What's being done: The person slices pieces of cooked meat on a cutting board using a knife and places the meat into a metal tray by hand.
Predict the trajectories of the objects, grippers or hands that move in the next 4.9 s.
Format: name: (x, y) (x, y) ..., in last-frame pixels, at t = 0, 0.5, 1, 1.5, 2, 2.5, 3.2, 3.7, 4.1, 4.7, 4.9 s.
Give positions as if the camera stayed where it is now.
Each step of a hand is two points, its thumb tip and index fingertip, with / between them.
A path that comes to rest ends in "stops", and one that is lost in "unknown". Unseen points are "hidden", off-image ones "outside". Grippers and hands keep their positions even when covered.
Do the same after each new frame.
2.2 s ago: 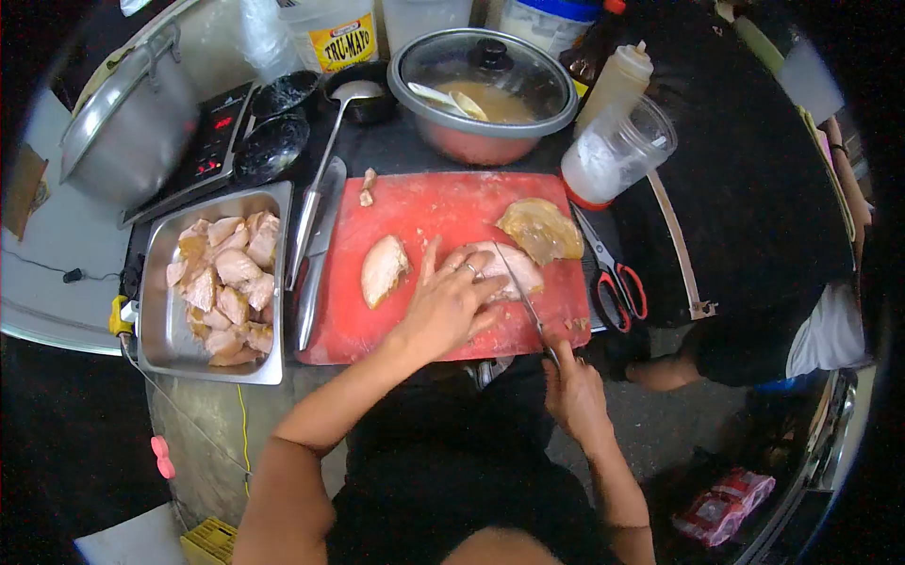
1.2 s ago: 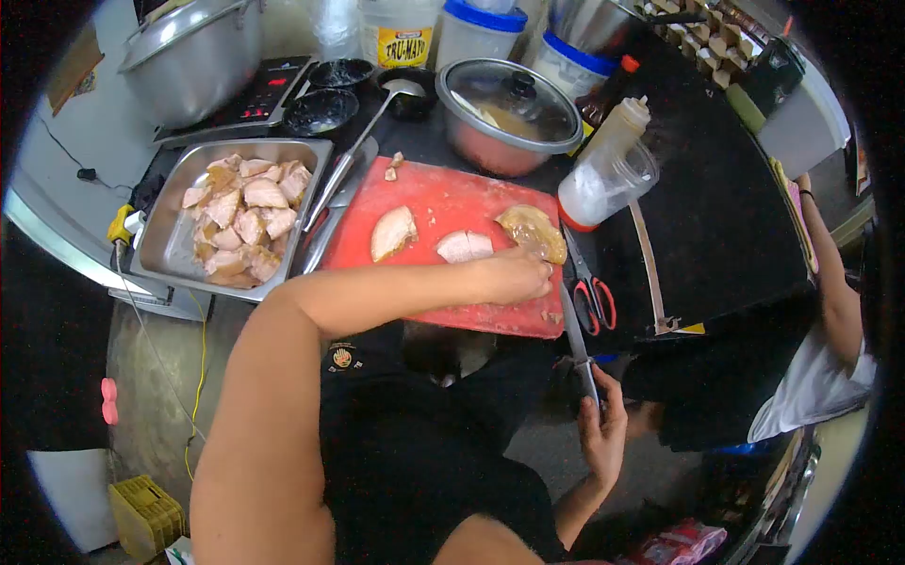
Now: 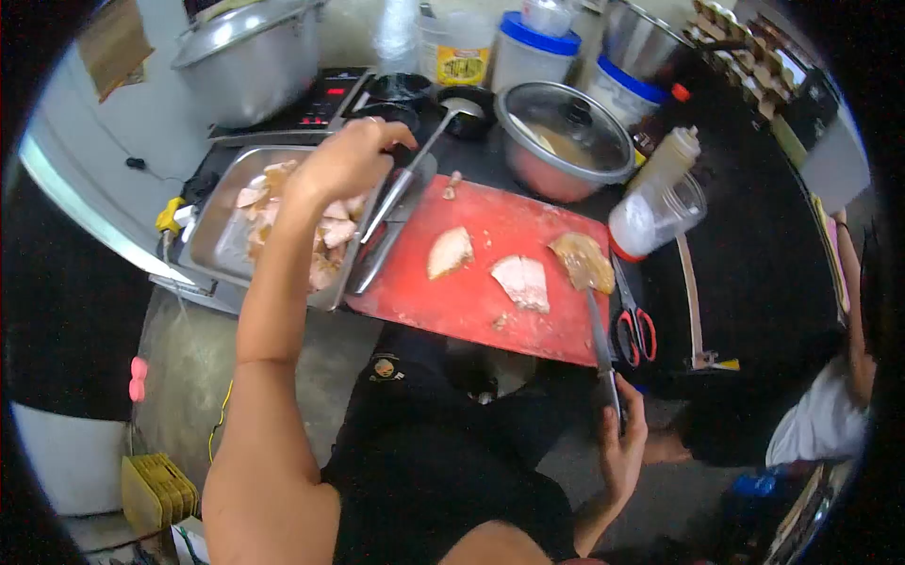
kitchen knife: (604, 360) (586, 369) (590, 368) (586, 365) (589, 366) (590, 365) (592, 367) (601, 368) (619, 372) (627, 346) (632, 345)
small cut piece of cooked meat: (423, 190) (319, 171) stops
pale cut piece of cooked meat: (520, 281) (528, 285) (530, 283) (538, 297) (515, 239) (459, 208) hidden hidden hidden hidden hidden
left hand: (386, 163)/(406, 141) (512, 293)/(533, 257) (505, 293)/(514, 287) (536, 294)/(542, 282) (509, 260)/(521, 242) (469, 230)/(456, 199) (442, 192)/(437, 153) (562, 277)/(582, 236) (574, 284)/(603, 255) (578, 273)/(598, 257) (569, 276)/(599, 253)
right hand: (609, 407)/(619, 378) (595, 411)/(604, 382) (598, 409)/(605, 381) (592, 410)/(598, 387) (596, 411)/(604, 385) (595, 410)/(604, 385) (600, 411)/(610, 381) (603, 416)/(614, 389) (613, 409)/(626, 384) (617, 378)/(627, 357) (622, 372)/(633, 352)

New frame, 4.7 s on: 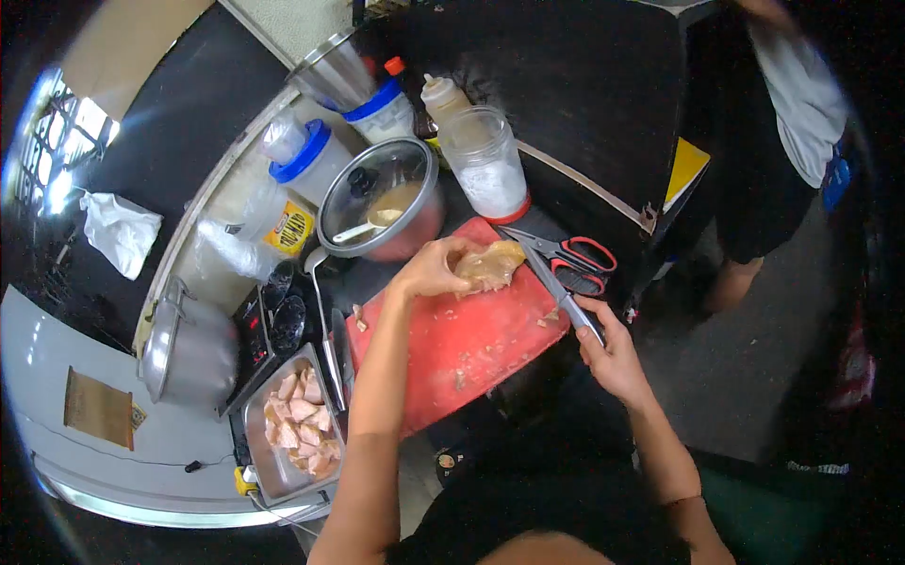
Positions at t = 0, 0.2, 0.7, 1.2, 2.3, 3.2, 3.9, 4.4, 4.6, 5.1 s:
kitchen knife: (563, 297) (569, 288) (573, 308) (552, 332) (541, 342) (476, 335) (466, 339) (459, 331) (448, 322) (422, 310)
large brown-skinned piece of cooked meat: (489, 266) (491, 269) (504, 263) (470, 311) (491, 308) (432, 303) (426, 298) (433, 296) (437, 297) (439, 301)
left hand: (475, 288)/(482, 254) (475, 294)/(480, 250) (504, 293)/(491, 248) (444, 312)/(439, 275) (488, 308)/(466, 265) (379, 283)/(413, 277) (374, 282)/(403, 273) (383, 279)/(410, 270) stops
right hand: (580, 330)/(574, 303) (584, 317)/(579, 291) (595, 339)/(588, 309) (575, 364)/(566, 334) (560, 371)/(552, 344) (516, 384)/(500, 345) (507, 384)/(483, 347) (501, 378)/(480, 343) (491, 371)/(472, 334) (462, 347)/(437, 305)

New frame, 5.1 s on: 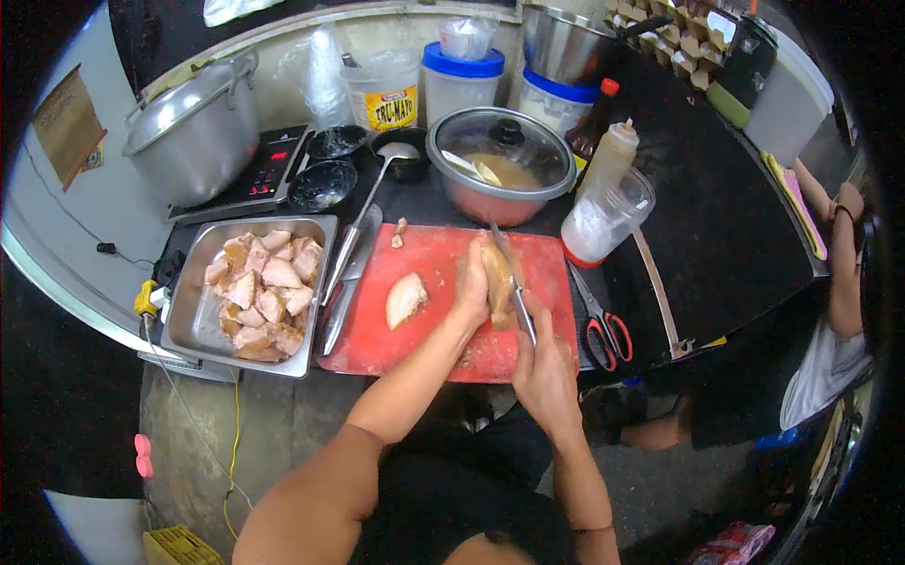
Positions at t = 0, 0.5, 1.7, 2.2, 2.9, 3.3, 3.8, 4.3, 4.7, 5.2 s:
kitchen knife: (515, 284) (517, 296) (514, 314) (516, 302) (513, 318) (511, 305) (510, 312) (510, 306) (505, 312) (505, 311)
large brown-skinned piece of cooked meat: (499, 281) (499, 274) (498, 270) (499, 275) (496, 259) (503, 264) (497, 254) (499, 258) (489, 250) (494, 257)
left hand: (480, 232)/(503, 246) (478, 221)/(502, 239) (471, 211)/(503, 236) (471, 222)/(504, 238) (470, 206)/(489, 225) (476, 211)/(497, 228) (468, 201)/(494, 221) (465, 202)/(498, 220) (453, 202)/(486, 214) (457, 207)/(495, 221)
right hand: (522, 339)/(533, 291) (526, 352)/(538, 306) (519, 360)/(529, 316) (523, 331)/(525, 299) (521, 370)/(532, 330) (514, 343)/(520, 304) (516, 362)/(522, 319) (518, 349)/(523, 308) (511, 364)/(519, 323) (511, 361)/(519, 320)

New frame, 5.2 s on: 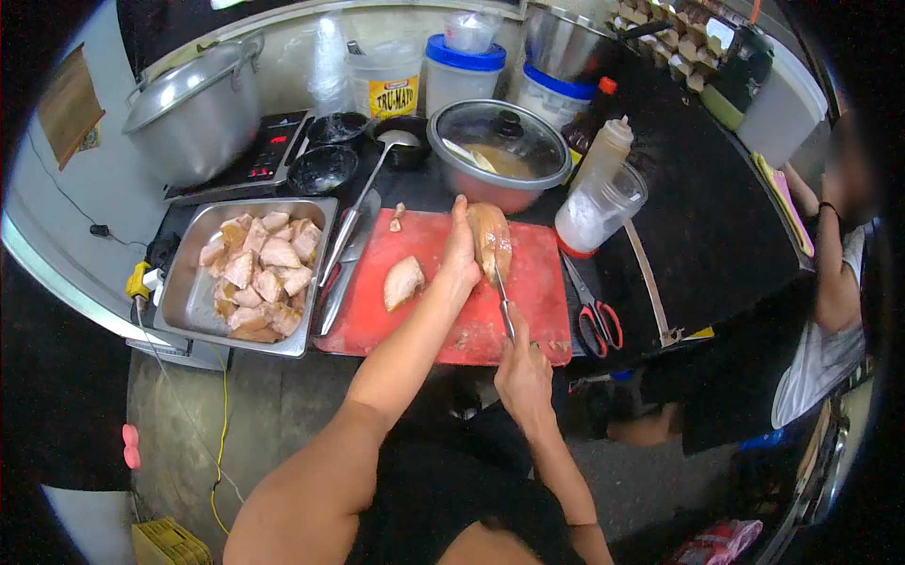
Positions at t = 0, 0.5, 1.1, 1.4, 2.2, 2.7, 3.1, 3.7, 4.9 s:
kitchen knife: (502, 294) (507, 301) (499, 291) (497, 287) (506, 279) (507, 288) (508, 296) (502, 285) (525, 311)
large brown-skinned piece of cooked meat: (491, 243) (498, 255) (487, 259) (483, 259) (483, 250) (486, 255) (480, 246) (486, 245) (515, 286)
left hand: (457, 193)/(492, 209) (468, 202)/(501, 220) (464, 209)/(494, 232) (461, 209)/(491, 235) (464, 216)/(487, 223) (459, 227)/(481, 225) (451, 219)/(480, 218) (455, 217)/(485, 218) (506, 270)/(533, 277)
right hand: (508, 343)/(516, 303) (510, 340)/(518, 303) (506, 342)/(513, 299) (504, 349)/(511, 304) (511, 324)/(517, 296) (511, 324)/(521, 291) (511, 357)/(521, 319) (504, 348)/(515, 299) (525, 354)/(533, 319)

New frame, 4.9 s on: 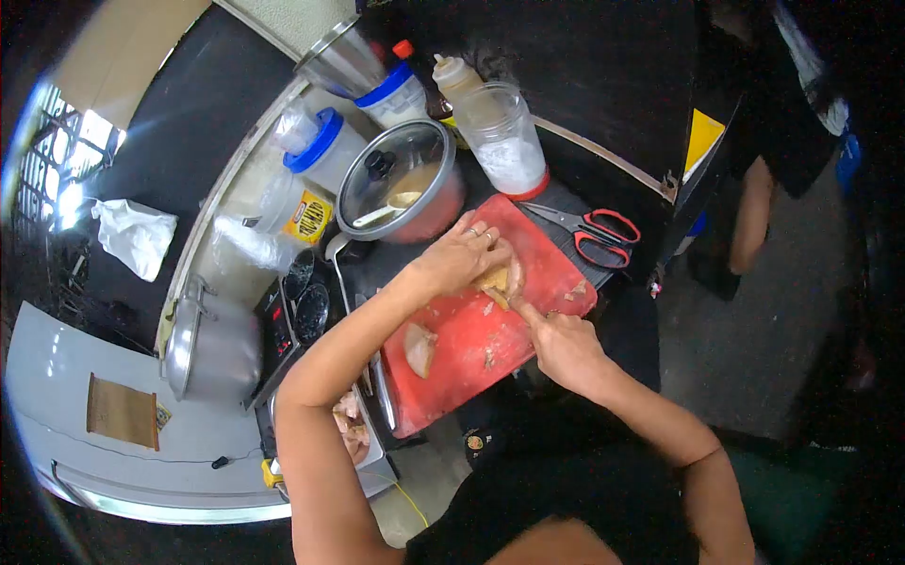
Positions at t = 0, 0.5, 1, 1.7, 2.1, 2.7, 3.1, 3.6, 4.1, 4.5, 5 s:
kitchen knife: (509, 298) (510, 300) (511, 301) (479, 290) (485, 297) (489, 305) (513, 324) (534, 323) (554, 323) (523, 307) (522, 302)
broad pale slice of cooked meat: hidden hidden (458, 282) (457, 296) (463, 308) (460, 308) (444, 311) (424, 308) stops
left hand: (476, 273)/(503, 257) (478, 273)/(498, 260) (450, 284)/(466, 272) (444, 289)/(463, 280) (446, 302)/(462, 291) (451, 307)/(463, 295) (436, 325)/(446, 294) (496, 252)/(504, 238) (469, 279)/(473, 269) (478, 302)/(488, 284) (480, 309)/(497, 290)
right hand: (539, 333)/(522, 298) (548, 340)/(524, 298) (540, 344)/(530, 303) (511, 341)/(498, 292) (531, 347)/(506, 299) (532, 333)/(495, 298) (560, 352)/(529, 321) (590, 353)/(554, 319) (611, 357)/(576, 320) (559, 349)/(539, 307) (561, 351)/(541, 308)

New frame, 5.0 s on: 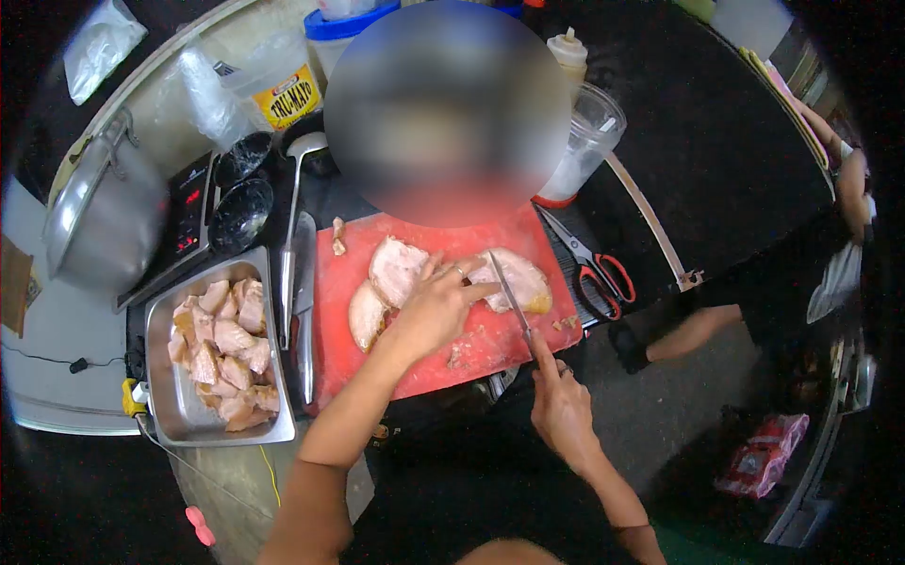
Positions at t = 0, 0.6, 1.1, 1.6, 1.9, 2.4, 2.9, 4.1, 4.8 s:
kitchen knife: (519, 314) (518, 312) (517, 310) (517, 312) (517, 312) (515, 312) (591, 337) (524, 339) (520, 338)
large brown-skinned piece of cooked meat: (511, 281) (511, 281) (511, 281) (511, 281) (511, 281) (512, 280) (516, 283) (518, 302) (498, 301)
left hand: (465, 300)/(494, 288) (446, 285)/(469, 274) (429, 271)/(452, 248) (485, 307)/(493, 286) (485, 310)/(493, 286) (486, 311)/(495, 287) (496, 296)/(491, 249) (481, 342)/(492, 322) (419, 303)/(432, 284)
right hand: (538, 378)/(541, 330) (539, 377)/(537, 332) (539, 378)/(536, 330) (535, 375)/(539, 329) (533, 376)/(539, 330) (531, 378)/(535, 332) (591, 384)/(606, 338) (547, 396)/(547, 353) (546, 391)/(542, 349)

